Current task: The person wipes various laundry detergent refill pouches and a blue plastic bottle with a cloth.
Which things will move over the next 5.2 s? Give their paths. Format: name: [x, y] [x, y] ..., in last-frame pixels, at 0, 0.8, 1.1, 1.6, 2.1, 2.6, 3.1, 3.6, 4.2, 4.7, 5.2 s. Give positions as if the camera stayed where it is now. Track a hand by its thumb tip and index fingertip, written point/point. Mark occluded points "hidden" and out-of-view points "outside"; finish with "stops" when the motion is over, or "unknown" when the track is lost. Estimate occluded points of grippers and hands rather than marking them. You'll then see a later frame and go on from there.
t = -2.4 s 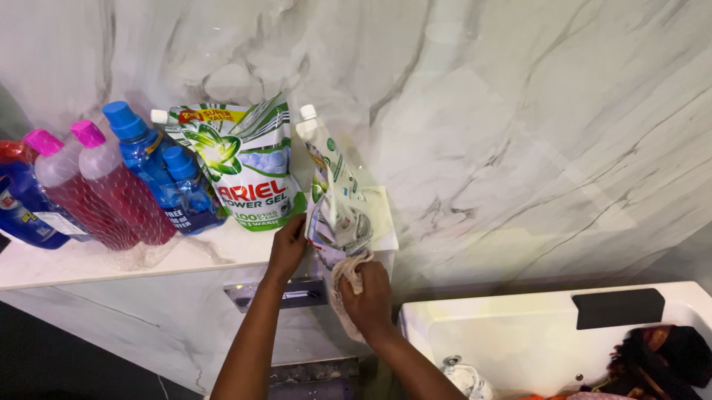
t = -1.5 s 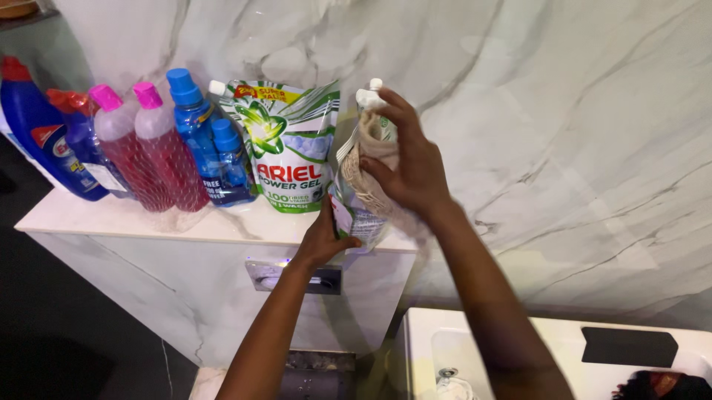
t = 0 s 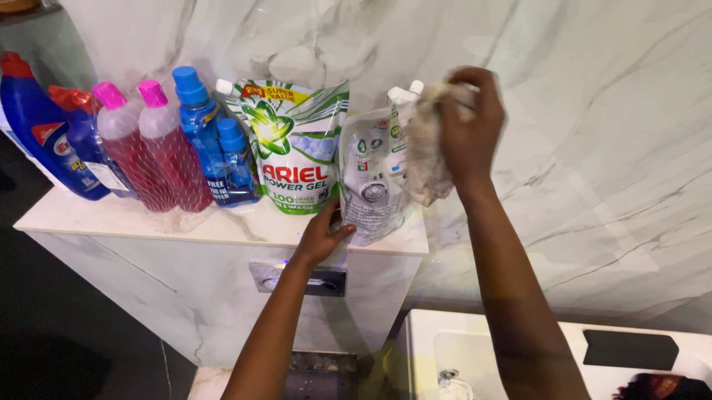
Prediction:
white Ariel detergent refill pouch: [375, 172] [371, 177] [367, 183] [384, 189] [384, 185] [379, 186] [378, 189] [379, 183] [382, 173] [385, 169] [418, 160]
beige cleaning cloth: [429, 142] [407, 224] [399, 239] [396, 239] [399, 238] [396, 237] [398, 235] [396, 239] [396, 237] [401, 233] [339, 144]
left hand: [356, 228]/[340, 194] [342, 216]/[332, 194] [331, 210]/[324, 191] [415, 124]/[415, 97] [396, 133]/[405, 110] [396, 119]/[416, 111] [433, 129]/[429, 116] [420, 111]/[420, 89] [341, 205]/[330, 184] [367, 218]/[337, 182] [363, 219]/[334, 184]
right hand: [444, 101]/[450, 85] [418, 202]/[414, 192] [414, 215]/[412, 213] [414, 218]/[415, 215] [416, 217]/[418, 205] [413, 214]/[415, 204] [413, 212]/[415, 206] [415, 215]/[418, 209] [413, 216]/[417, 210] [423, 213]/[429, 204] [351, 143]/[353, 127]

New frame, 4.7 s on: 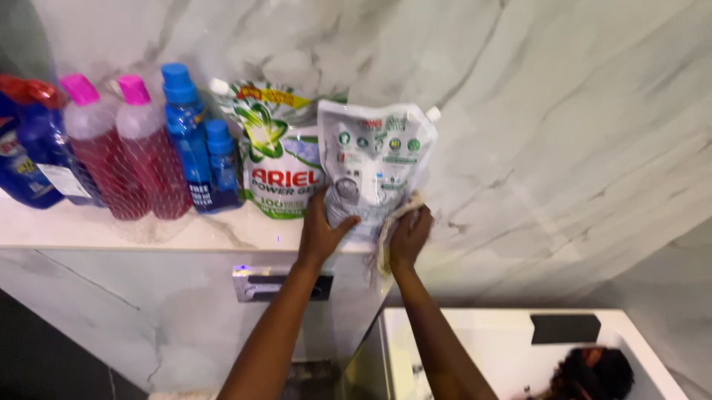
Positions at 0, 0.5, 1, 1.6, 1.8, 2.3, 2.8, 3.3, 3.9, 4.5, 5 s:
white Ariel detergent refill pouch: [373, 171] [405, 161] [402, 159] [405, 161] [407, 158] [360, 172] [360, 176] [364, 156] [355, 169] stops
beige cleaning cloth: [388, 231] [342, 148] [335, 153] [335, 156] [344, 157] [380, 155] [376, 169] [360, 188] [397, 159] [404, 158] [384, 216]
right hand: [408, 212]/[413, 203] [352, 146]/[357, 131] [342, 137]/[340, 120] [348, 145]/[344, 128] [354, 148]/[349, 130] [390, 134]/[393, 112] [386, 162]/[382, 145] [371, 190]/[369, 173] [407, 153]/[413, 137] [421, 139]/[433, 124] [396, 204]/[398, 192]

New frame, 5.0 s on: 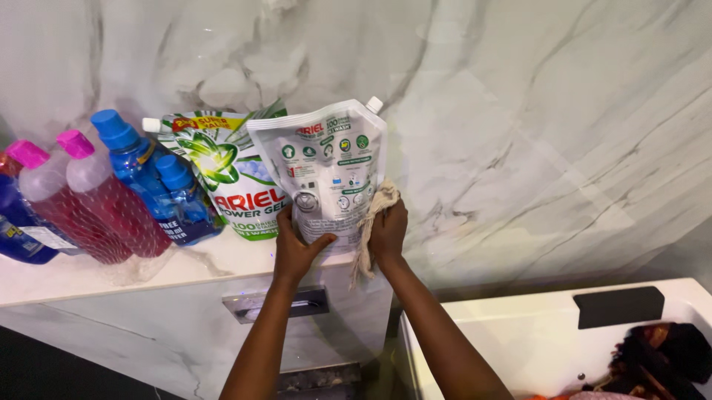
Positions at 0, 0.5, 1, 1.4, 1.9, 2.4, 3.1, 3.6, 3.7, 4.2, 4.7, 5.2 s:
white Ariel detergent refill pouch: [327, 180] [328, 178] [334, 171] [338, 155] [325, 156] [334, 136] [358, 158] [353, 158] [355, 157] [360, 159] [357, 157] [369, 147]
beige cleaning cloth: [370, 222] [371, 246] [324, 222] [333, 198] [332, 180] [317, 179] [287, 181] [278, 179] [283, 177] [290, 184] [299, 178] [308, 171]
right hand: [381, 208]/[382, 195] [384, 225]/[388, 218] [326, 244]/[329, 215] [336, 223]/[342, 194] [337, 204]/[343, 174] [319, 202]/[327, 169] [292, 195]/[289, 159] [288, 198]/[276, 160] [296, 195]/[287, 159] [295, 194]/[292, 159] [306, 195]/[309, 159] [318, 179]/[321, 143]

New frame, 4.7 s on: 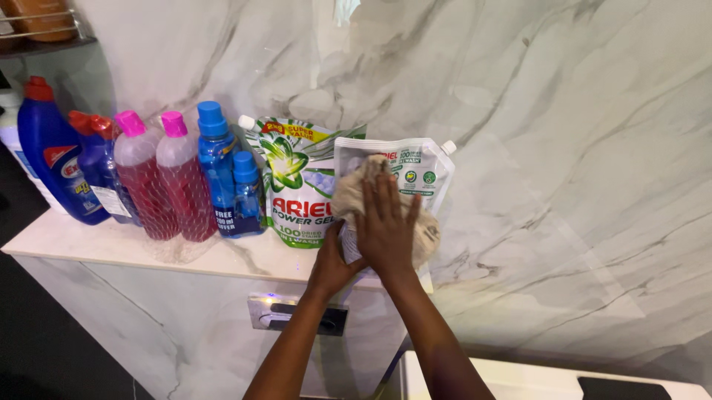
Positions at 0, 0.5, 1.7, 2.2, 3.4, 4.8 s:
white Ariel detergent refill pouch: [405, 187] [418, 180] [382, 209] [384, 208] [378, 205] [376, 205]
beige cleaning cloth: [356, 194] [366, 190] [417, 245] [395, 254] [377, 260] [398, 250]
left hand: [373, 260]/[340, 219] [373, 261]/[341, 220] [371, 262]/[340, 222] [365, 255]/[341, 222] [339, 239]/[338, 223] [342, 240]/[338, 224]
right hand: [358, 211]/[369, 179] [373, 198]/[383, 168] [399, 258]/[416, 241] [383, 275]/[407, 254] [379, 278]/[376, 253] [383, 269]/[411, 245]

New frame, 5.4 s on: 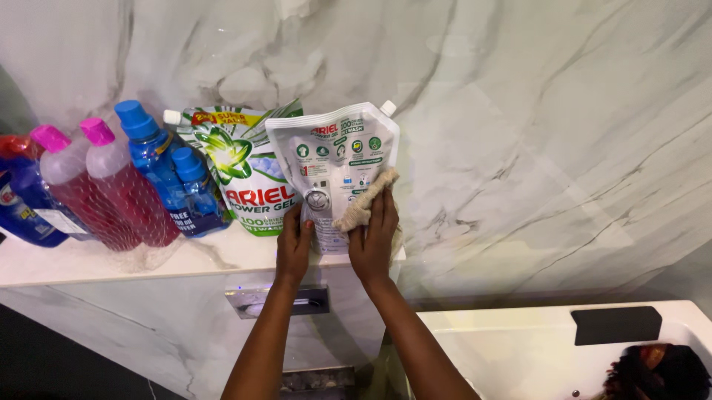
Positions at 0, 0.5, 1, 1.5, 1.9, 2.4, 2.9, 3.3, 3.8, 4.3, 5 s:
white Ariel detergent refill pouch: [338, 179] [342, 178] [350, 164] [348, 181] [350, 183] [352, 175] [352, 175] [360, 175] [371, 168] [368, 166] [367, 161]
beige cleaning cloth: [365, 203] [352, 214] [359, 203] [360, 219] [362, 231] [333, 241] [261, 207] [312, 196] [317, 208] [291, 131] [318, 209]
left hand: [309, 221]/[304, 204] [307, 220]/[305, 205] [305, 226]/[305, 208] [305, 225]/[290, 203] [313, 234]/[302, 207] [296, 260]/[288, 245] [276, 216]/[267, 203] [353, 212]/[330, 199] [357, 218]/[335, 205] [335, 145]/[308, 139] [359, 219]/[333, 205]
right hand: [358, 224]/[381, 190] [346, 236]/[365, 202] [321, 225]/[316, 187] [314, 238]/[307, 213] [326, 251]/[313, 229] [310, 259]/[298, 241] [402, 196]/[404, 190] [402, 194]/[387, 209] [405, 192]/[391, 199] [394, 194]/[387, 196] [396, 197]/[388, 202]

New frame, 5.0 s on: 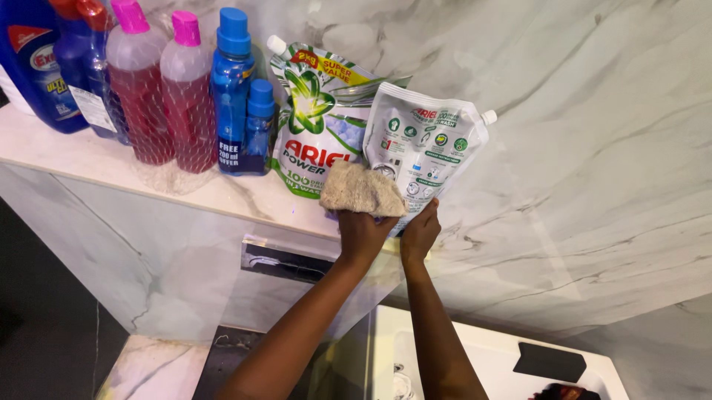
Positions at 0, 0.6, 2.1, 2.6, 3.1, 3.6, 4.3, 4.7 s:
beige cleaning cloth: [363, 191] [353, 206] [348, 206] [348, 205] [348, 206] [346, 204] [346, 206] [352, 195]
left hand: [401, 212]/[379, 191] [386, 231]/[367, 206] [370, 229]/[357, 207] [370, 230]/[356, 208] [368, 231]/[357, 209] [366, 229]/[353, 209] [364, 231]/[356, 212] [385, 221]/[374, 206]
right hand: [435, 200]/[419, 202] [435, 200]/[418, 203] [402, 207]/[413, 194] [402, 208]/[410, 195] [404, 208]/[415, 193] [391, 225]/[418, 194] [392, 218]/[410, 199] [395, 217]/[406, 202]

